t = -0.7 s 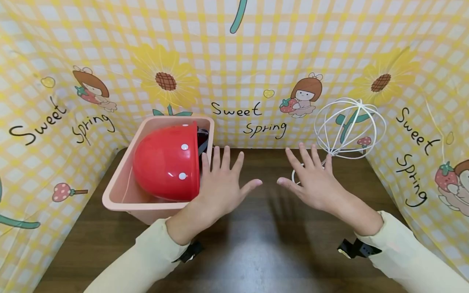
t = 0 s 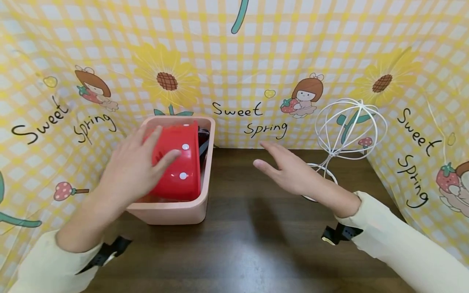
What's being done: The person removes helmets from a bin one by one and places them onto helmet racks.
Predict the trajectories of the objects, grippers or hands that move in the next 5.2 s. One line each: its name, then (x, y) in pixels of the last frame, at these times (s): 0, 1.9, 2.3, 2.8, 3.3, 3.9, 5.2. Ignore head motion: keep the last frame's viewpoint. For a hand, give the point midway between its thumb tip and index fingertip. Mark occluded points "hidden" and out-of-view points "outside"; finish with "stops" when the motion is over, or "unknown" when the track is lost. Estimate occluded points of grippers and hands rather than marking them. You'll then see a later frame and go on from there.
red safety helmet: (170, 161) (167, 162) (167, 160) (162, 145) (177, 127) (208, 115) (242, 115)
left hand: (165, 141) (107, 181) stops
right hand: (249, 151) (182, 158) (183, 152) (186, 138) (211, 125) (245, 123) (272, 135)

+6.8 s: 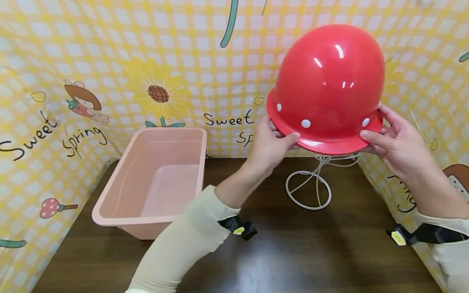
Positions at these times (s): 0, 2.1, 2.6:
red safety helmet: (328, 90) (341, 133) (341, 133)
left hand: (284, 125) (302, 153) (301, 153)

